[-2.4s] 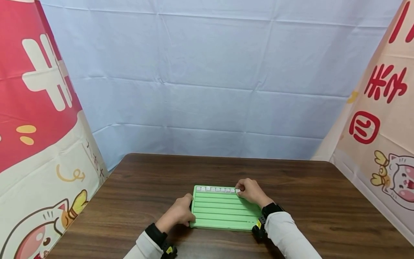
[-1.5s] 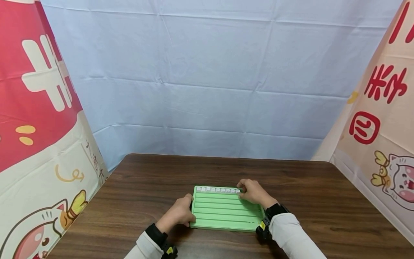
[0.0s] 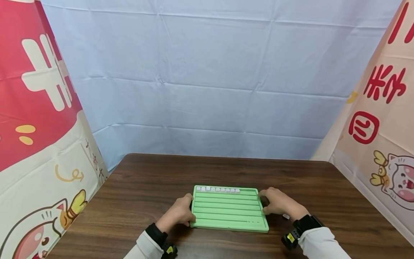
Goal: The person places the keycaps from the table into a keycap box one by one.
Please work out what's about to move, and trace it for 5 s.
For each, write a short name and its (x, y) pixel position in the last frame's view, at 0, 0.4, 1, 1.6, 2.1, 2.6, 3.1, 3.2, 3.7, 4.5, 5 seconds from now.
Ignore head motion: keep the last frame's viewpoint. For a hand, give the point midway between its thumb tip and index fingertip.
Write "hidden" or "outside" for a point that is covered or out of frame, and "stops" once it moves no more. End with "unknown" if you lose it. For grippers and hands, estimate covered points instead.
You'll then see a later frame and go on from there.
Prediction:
white keycap: (286, 216) (286, 215) (286, 215) hidden hidden (288, 208) (285, 205) (283, 204) (281, 205) stops
right hand: (264, 204) (277, 211) (287, 217) (290, 218) (290, 212) (292, 208) (286, 207) (284, 206) (282, 207) (280, 205) (278, 204)

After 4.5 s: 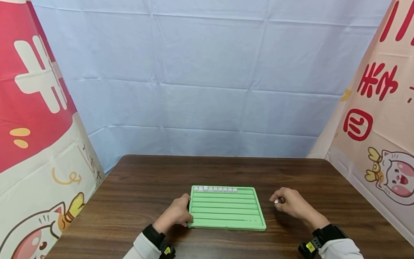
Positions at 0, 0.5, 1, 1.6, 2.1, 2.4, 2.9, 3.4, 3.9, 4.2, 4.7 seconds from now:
white keycap: (276, 201) (276, 201) (273, 201) (269, 200) (258, 194) (251, 192) (245, 190) (241, 190) stops
right hand: (277, 203) (275, 202) (275, 202) (272, 202) (261, 196) (254, 193) (249, 192) (245, 191) stops

